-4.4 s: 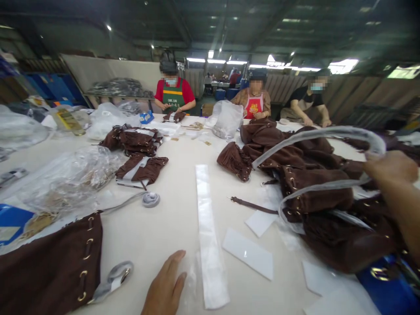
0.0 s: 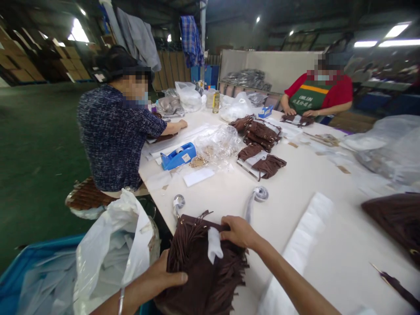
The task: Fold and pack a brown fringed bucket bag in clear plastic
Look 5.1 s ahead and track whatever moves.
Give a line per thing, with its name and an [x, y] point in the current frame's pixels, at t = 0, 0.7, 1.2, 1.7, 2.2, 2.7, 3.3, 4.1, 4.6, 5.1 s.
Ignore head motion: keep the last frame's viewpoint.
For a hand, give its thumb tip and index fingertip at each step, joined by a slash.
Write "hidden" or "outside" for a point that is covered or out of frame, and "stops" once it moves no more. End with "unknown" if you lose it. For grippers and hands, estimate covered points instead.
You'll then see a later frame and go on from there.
brown fringed bucket bag: [205, 270] [216, 249] [223, 256] [220, 257] [230, 248] [222, 253] [222, 249] [225, 248] [229, 243] [228, 241]
right hand: [223, 237]/[224, 231] [252, 289]/[254, 251] [248, 274]/[248, 274] [247, 281]/[246, 272] [260, 286]/[250, 273] [235, 260]/[221, 248] [225, 285]/[215, 264] [225, 291]/[211, 276] unknown

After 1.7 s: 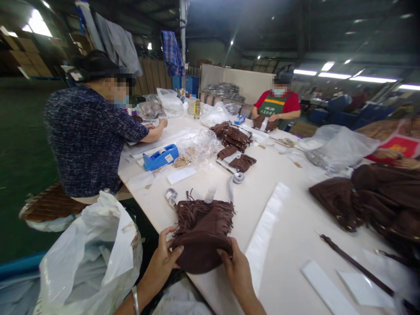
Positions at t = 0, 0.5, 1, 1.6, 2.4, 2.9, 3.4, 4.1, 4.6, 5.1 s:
brown fringed bucket bag: [202, 236] [211, 230] [203, 231] [203, 228] [206, 229] [210, 226] [208, 222] [209, 226] [209, 223] [209, 227]
left hand: [182, 244]/[178, 229] [186, 241]/[191, 233] [183, 238]/[175, 224] [181, 238]/[193, 243] [191, 208]/[188, 214] [182, 210]/[183, 214] [182, 246]/[185, 230] [183, 245]/[183, 235] [184, 245]/[179, 237] [186, 248]/[180, 237]
right hand: [224, 250]/[223, 245] [236, 257]/[228, 249] [214, 233]/[203, 225] [206, 254]/[197, 241] [206, 261]/[194, 251] unknown

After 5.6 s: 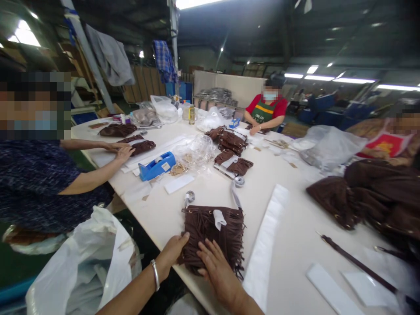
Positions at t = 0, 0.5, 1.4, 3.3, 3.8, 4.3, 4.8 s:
brown fringed bucket bag: [213, 241] [216, 239] [230, 241] [221, 234] stops
left hand: [192, 233]/[192, 243] [193, 238]/[188, 239] [235, 246]/[228, 244] [223, 255]/[234, 243] [240, 255]/[235, 243] [242, 250]/[242, 231] [240, 248]/[241, 230]
right hand: [206, 270]/[197, 255] [208, 285]/[203, 257] [273, 260]/[271, 249] unknown

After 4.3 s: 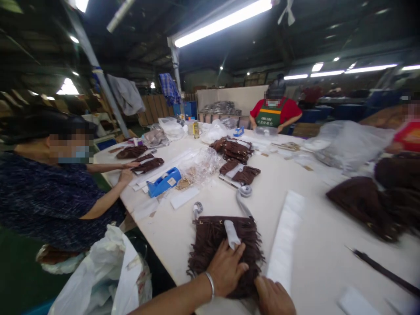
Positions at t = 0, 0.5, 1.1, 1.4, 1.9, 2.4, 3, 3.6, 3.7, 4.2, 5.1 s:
brown fringed bucket bag: [224, 254] [224, 250] [226, 249] [232, 250] [228, 253] [227, 251] [228, 247] [228, 247] [231, 250] [226, 254] [222, 256]
left hand: [246, 266]/[244, 244] [244, 264]/[245, 243] [244, 260]/[245, 241] [260, 262]/[259, 257] [262, 223]/[248, 220] [248, 211]/[239, 213] [255, 224]/[242, 223] [253, 216]/[245, 220] [251, 213]/[246, 216] [239, 294]/[252, 272] [221, 273]/[221, 247]
right hand: [264, 290]/[255, 288] [255, 272]/[256, 267] [257, 271]/[262, 276] [259, 273]/[259, 273] [259, 274]/[254, 267] [265, 268]/[267, 278] [264, 275]/[261, 274] [269, 274]/[263, 270] [269, 273]/[263, 270] [268, 272]/[263, 273] [242, 258]/[240, 244]

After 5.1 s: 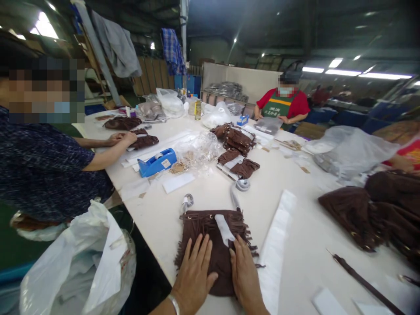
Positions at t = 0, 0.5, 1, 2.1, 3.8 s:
brown fringed bucket bag: [214, 250] [211, 249] [217, 254] [213, 242] [259, 219]
left hand: [211, 268]/[215, 244] [211, 270]/[214, 246] [207, 238]/[207, 221] [162, 228]/[169, 229] [247, 208]/[232, 191]
right hand: [233, 254]/[233, 240] [242, 243]/[239, 225] [239, 249]/[232, 231] [240, 251]/[232, 231] [283, 198]/[289, 200]

